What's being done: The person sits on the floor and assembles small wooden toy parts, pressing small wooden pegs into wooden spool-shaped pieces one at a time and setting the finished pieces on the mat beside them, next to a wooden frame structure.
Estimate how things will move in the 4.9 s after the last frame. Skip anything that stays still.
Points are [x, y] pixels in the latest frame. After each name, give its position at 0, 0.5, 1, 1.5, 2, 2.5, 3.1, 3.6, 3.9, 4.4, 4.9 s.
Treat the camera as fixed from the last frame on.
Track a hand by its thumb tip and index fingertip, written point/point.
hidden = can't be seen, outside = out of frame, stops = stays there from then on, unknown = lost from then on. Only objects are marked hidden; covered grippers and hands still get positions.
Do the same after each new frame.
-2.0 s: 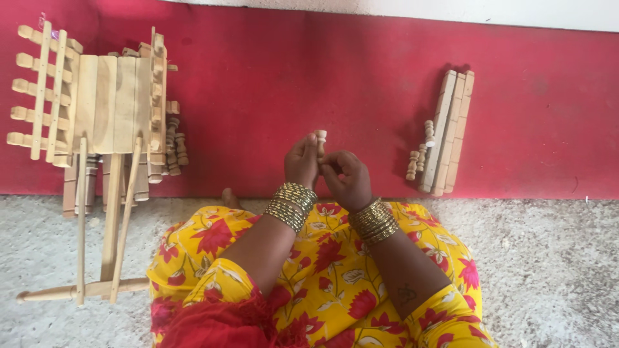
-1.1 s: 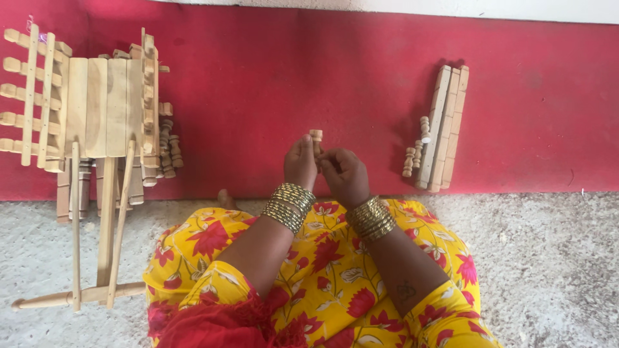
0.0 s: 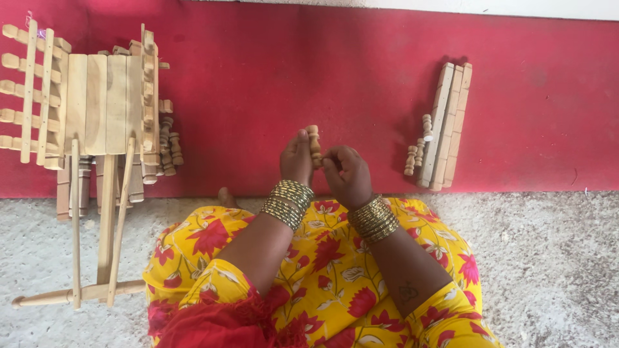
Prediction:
turned wooden spool: [314, 146] [318, 135] [311, 135] [314, 137] [337, 148] [340, 155] [337, 151] [337, 150] [341, 153] [345, 163] [318, 143]
left hand: [303, 128]/[318, 131] [317, 134]/[327, 141] [310, 136]/[314, 134] [314, 140]/[314, 139] [327, 144]/[342, 160] [339, 162]/[335, 159] [339, 154]/[337, 159] [335, 155]/[340, 154] [340, 151]/[336, 150] [340, 155]/[344, 167] [324, 137]/[328, 146]
right hand: [328, 160]/[328, 159] [327, 158]/[328, 158] [324, 159]/[319, 150] [325, 157]/[323, 153] [349, 141]/[340, 137] [348, 144]/[333, 152] [345, 143]/[341, 137] [343, 145]/[342, 147] [348, 146]/[345, 148] [351, 152]/[352, 155] [333, 150]/[330, 145]

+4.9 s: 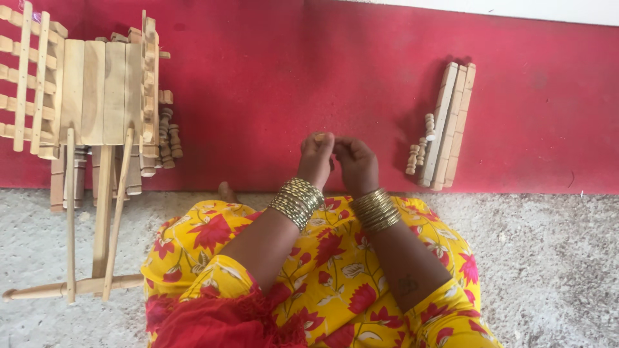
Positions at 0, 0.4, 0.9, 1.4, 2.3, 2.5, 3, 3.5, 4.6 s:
turned wooden spool: [322, 139] [317, 141] [318, 154] [328, 142] [344, 144] [347, 144] [340, 144] [342, 135] [335, 149]
left hand: [328, 133]/[332, 143] [307, 123]/[309, 123] [316, 143]/[319, 142] [320, 128]/[327, 136] [340, 145]/[346, 151] [350, 147]/[351, 140] [340, 148]/[338, 141] [340, 139]/[341, 145] [342, 151]/[334, 153]
right hand: [337, 147]/[334, 141] [331, 151]/[331, 148] [331, 148]/[330, 148] [343, 143]/[345, 142] [354, 138]/[351, 135] [357, 135]/[355, 135] [355, 135]/[351, 135] stops

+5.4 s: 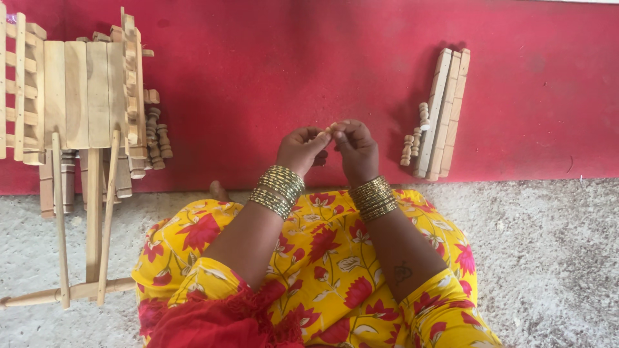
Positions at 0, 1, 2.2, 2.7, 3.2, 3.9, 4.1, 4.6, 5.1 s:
left hand: [326, 133]/[326, 136] [324, 132]/[323, 130] [333, 142]/[330, 143] [328, 138]/[324, 134] [331, 142]/[334, 139] [329, 142]/[323, 147] [328, 146]/[326, 133] [330, 149]/[325, 139] [319, 128]/[323, 143]
right hand: [339, 131]/[338, 126] [340, 136]/[339, 132] [341, 138]/[341, 135] [336, 138]/[333, 133] [341, 138]/[338, 132] [336, 142]/[335, 138] [336, 144]/[334, 139] [336, 138]/[336, 132] [332, 140]/[334, 135]

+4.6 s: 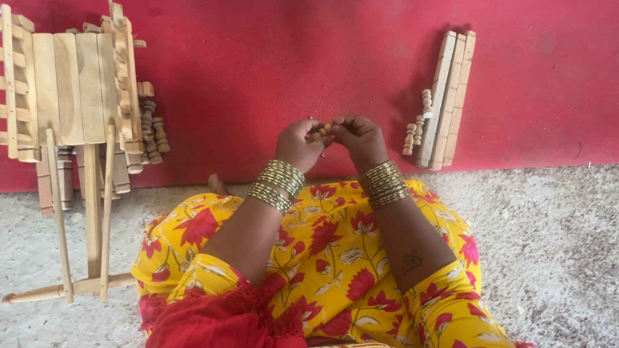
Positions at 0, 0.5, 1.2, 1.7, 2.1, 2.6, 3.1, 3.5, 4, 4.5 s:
turned wooden spool: [320, 132] [319, 131] [328, 130] [318, 119] [325, 123] [329, 124] [327, 125] [320, 138] [313, 131] [309, 126]
left hand: [329, 139]/[324, 130] [318, 118]/[322, 133] [330, 133]/[327, 130] [319, 121]/[323, 124] [326, 120]/[328, 128] [329, 125]/[335, 127] [326, 119]/[334, 129] [318, 115]/[330, 128] [313, 116]/[323, 118] [298, 112]/[315, 114]
right hand: [335, 128]/[335, 123] [331, 130]/[333, 126] [338, 126]/[336, 125] [337, 128]/[338, 126] [338, 124]/[340, 117] [340, 122]/[339, 121] [338, 123]/[337, 121] [341, 121]/[338, 118] [337, 123]/[335, 120] [316, 138]/[316, 132]

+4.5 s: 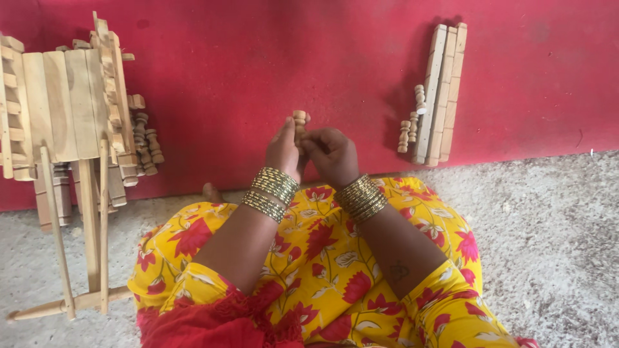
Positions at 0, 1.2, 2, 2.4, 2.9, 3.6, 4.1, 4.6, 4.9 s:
turned wooden spool: [300, 130] [354, 126] [404, 108] stops
turned wooden spool: [146, 159] [146, 159] [146, 159] hidden hidden hidden [168, 146] [216, 129] [308, 148]
left hand: [287, 116]/[305, 117] [361, 134]/[364, 121] [405, 123]/[405, 106] [361, 127]/[357, 112] [176, 146]/[166, 139] [166, 168]/[140, 145] [165, 156]/[161, 154] [204, 114]/[210, 135] [300, 144]/[313, 139]
right hand: [305, 141]/[306, 136] [388, 119]/[386, 117] [410, 107]/[409, 106] [362, 116]/[359, 115] [308, 151]/[309, 151] [174, 160]/[178, 155] [157, 158]/[158, 149] [259, 160]/[252, 159] [321, 169]/[306, 155]

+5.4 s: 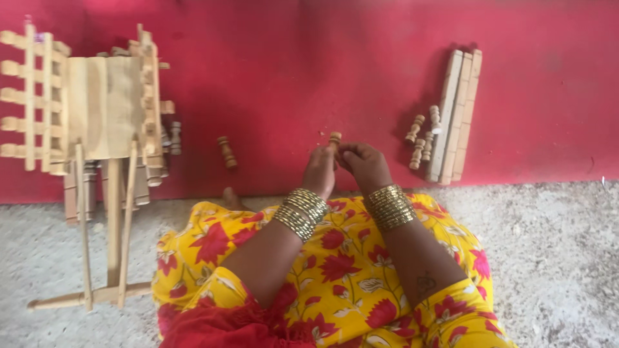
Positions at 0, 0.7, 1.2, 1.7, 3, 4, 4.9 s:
left hand: [329, 143]/[337, 156] [332, 151]/[338, 169] [332, 155]/[341, 167] [334, 153]/[345, 162] [326, 148]/[331, 155] [336, 150]/[346, 168] [319, 140]/[333, 152]
right hand: [344, 156]/[338, 149] [337, 156]/[336, 151] [344, 149]/[342, 147] [345, 146]/[344, 143] [334, 150]/[333, 145] [346, 143]/[345, 142] [330, 152]/[329, 149]

